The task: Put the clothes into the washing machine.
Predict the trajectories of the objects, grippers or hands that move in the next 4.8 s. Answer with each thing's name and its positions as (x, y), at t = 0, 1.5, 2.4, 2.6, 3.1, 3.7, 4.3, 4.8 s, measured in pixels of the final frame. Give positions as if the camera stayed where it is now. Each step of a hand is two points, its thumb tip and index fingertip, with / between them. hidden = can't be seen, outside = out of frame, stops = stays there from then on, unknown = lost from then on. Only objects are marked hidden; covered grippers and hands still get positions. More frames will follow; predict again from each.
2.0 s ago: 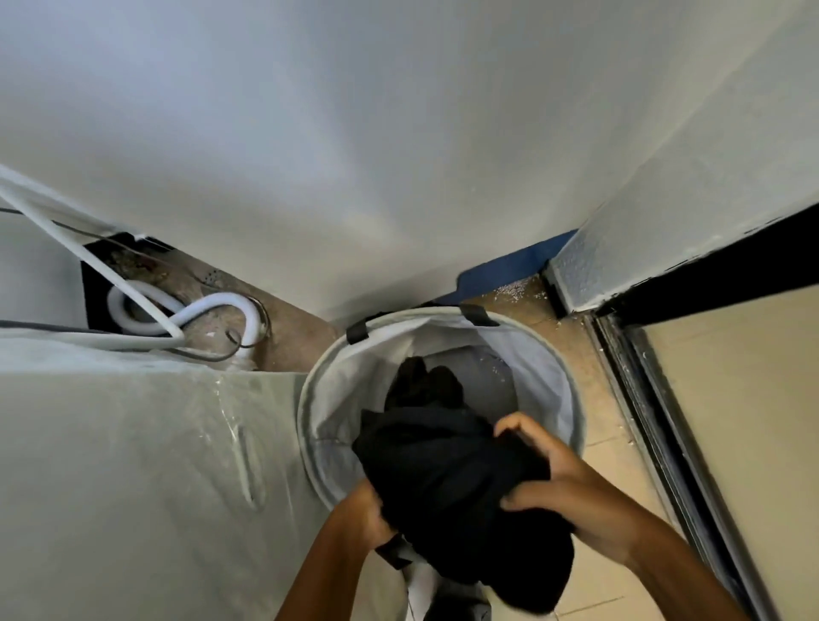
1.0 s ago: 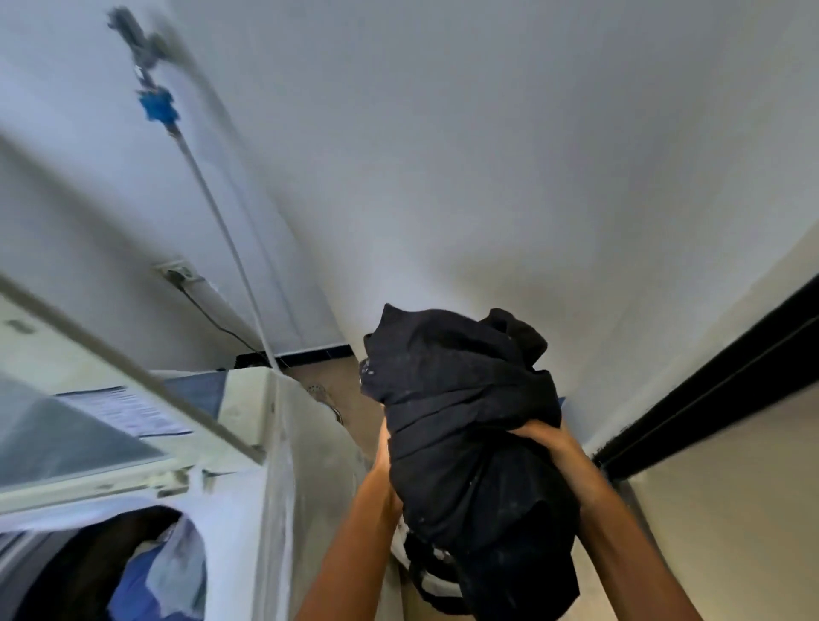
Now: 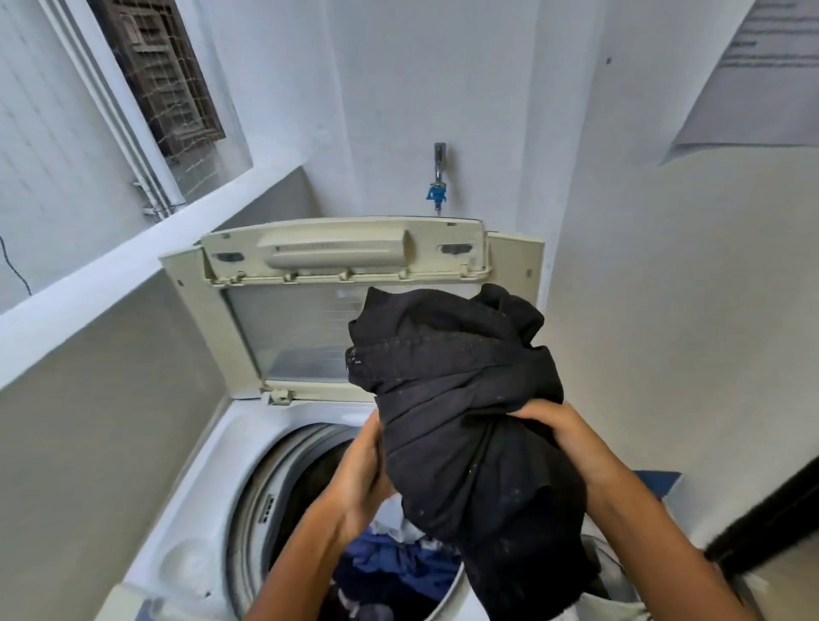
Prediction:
black trousers: (467, 435) (346, 459) (362, 438) (338, 446) (321, 474) (325, 449) (322, 419) (338, 445)
left hand: (389, 415)/(414, 425) (278, 412)/(279, 391) (287, 399)/(290, 374) (285, 379)/(295, 365) (186, 239)/(226, 259) (177, 167)/(209, 211) (258, 295)/(276, 273) (273, 313)/(266, 281)
right hand: (494, 424)/(478, 386) (295, 413)/(290, 383) (475, 452)/(480, 434) (342, 445)/(369, 375) (406, 350)/(408, 357) (336, 390)/(341, 382) (314, 220)/(291, 200) (319, 334)/(338, 278)

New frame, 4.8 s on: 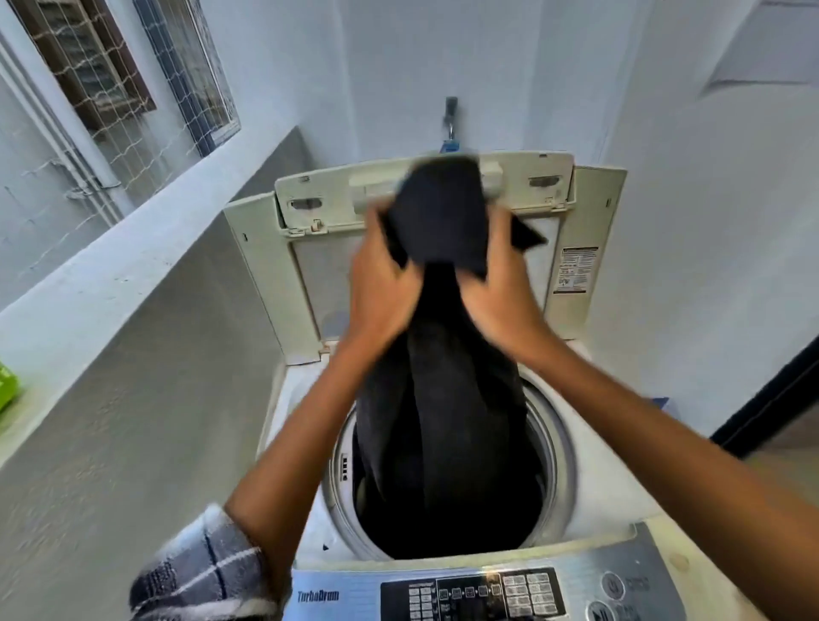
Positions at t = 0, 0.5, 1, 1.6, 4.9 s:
black trousers: (442, 384) (434, 467) stops
left hand: (419, 240)/(404, 209) (440, 450)/(433, 416) (577, 431)/(587, 418) (803, 484)/(811, 481) unknown
right hand: (458, 262)/(473, 203) (495, 464)/(491, 434) (593, 441)/(580, 423) (782, 496)/(775, 487) unknown

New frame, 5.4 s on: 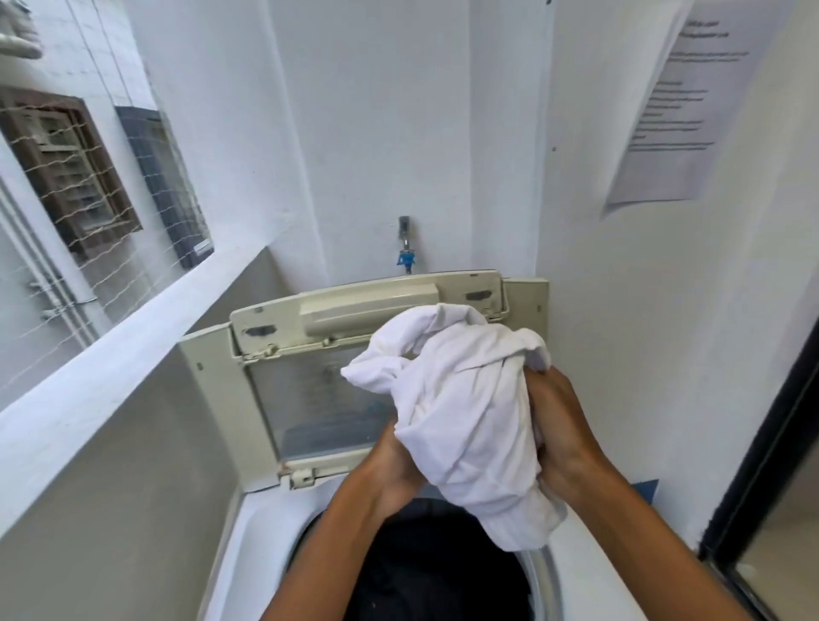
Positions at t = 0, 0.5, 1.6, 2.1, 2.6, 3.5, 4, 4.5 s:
white garment: (461, 410) (394, 417) (402, 485) (469, 492) (412, 513) (393, 455) (380, 372) (370, 470)
right hand: (507, 363)/(492, 376) (481, 384)/(466, 369) (437, 410)/(421, 407) unknown

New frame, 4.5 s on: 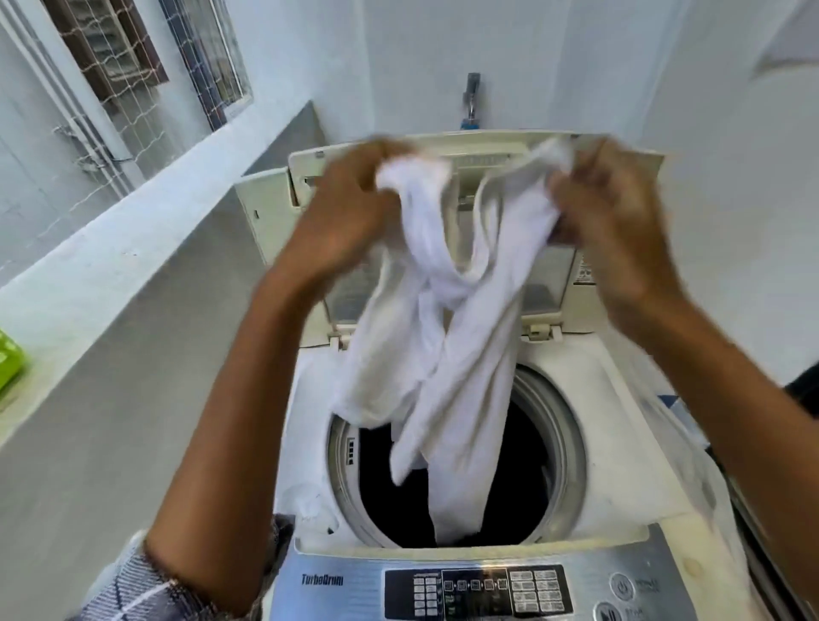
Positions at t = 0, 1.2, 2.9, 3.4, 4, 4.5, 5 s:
white garment: (448, 327) (441, 470) stops
olive patterned shorts: hidden hidden (598, 472) (679, 423) (759, 341) (729, 288) (609, 319)
left hand: (394, 190)/(420, 155) (732, 416)/(753, 416) (603, 455)/(598, 470) (651, 415)/(664, 416) (710, 309)/(739, 318) (689, 209)/(706, 222) (592, 251)/(552, 200)
right hand: (551, 166)/(567, 185) (749, 425)/(740, 412) (607, 481)/(601, 477) (706, 411)/(697, 401) outside/(782, 332) (761, 250)/(751, 258) (602, 265)/(596, 262)

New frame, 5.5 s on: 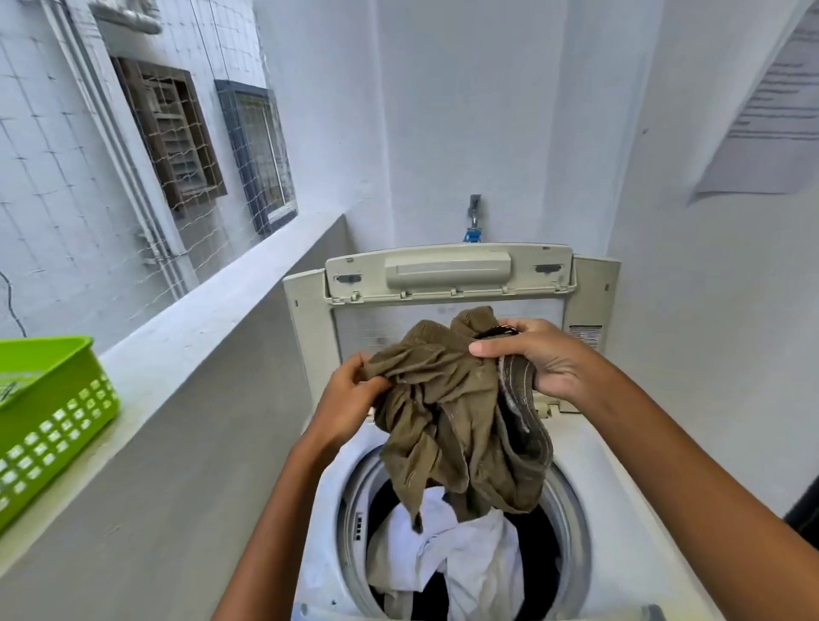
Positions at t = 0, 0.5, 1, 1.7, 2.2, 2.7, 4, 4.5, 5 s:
olive patterned shorts: (458, 416) (498, 463) (457, 462) (456, 432) (455, 528) stops
dark grey-green garment: hidden hidden hidden hidden hidden hidden (630, 613) outside (651, 568)
left hand: (389, 377)/(392, 374) (476, 454)/(456, 403) (339, 353)/(349, 343) (457, 348)/(457, 301) (443, 519)/(435, 480) (586, 505)/(600, 482) (624, 603)/(616, 601) outside (636, 534)/(623, 539)
right hand: (474, 358)/(467, 335) (464, 316)/(470, 296) (560, 379)/(537, 352) (508, 319)/(490, 297) (540, 508)/(530, 500) (624, 511)/(608, 489) (623, 607)/(626, 585) outside (665, 575)/(648, 554)

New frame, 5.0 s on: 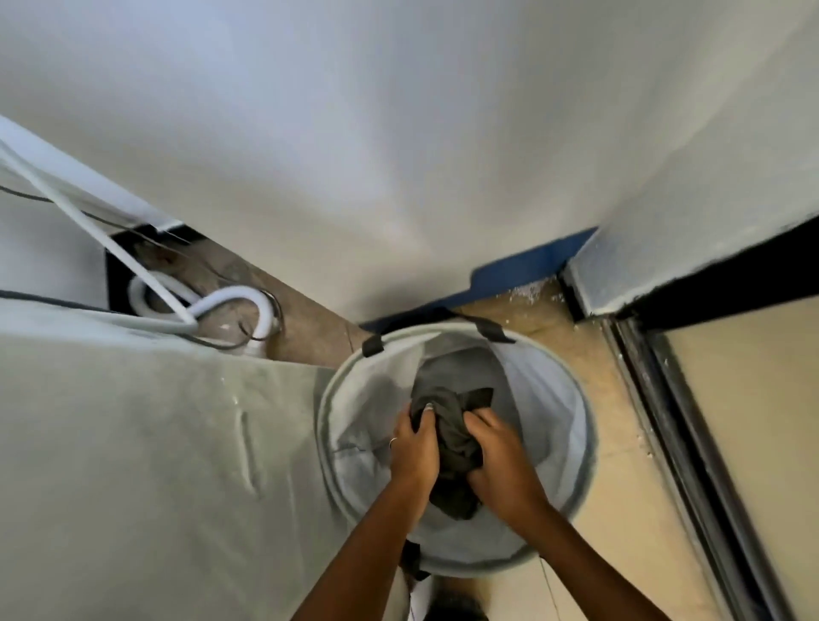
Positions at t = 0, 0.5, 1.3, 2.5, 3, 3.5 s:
dark grey-green garment: (450, 442) (401, 548) hidden hidden hidden hidden
left hand: (427, 405)/(417, 399) (334, 425)/(426, 413) unknown
right hand: (466, 460)/(449, 423) outside/(374, 479) unknown

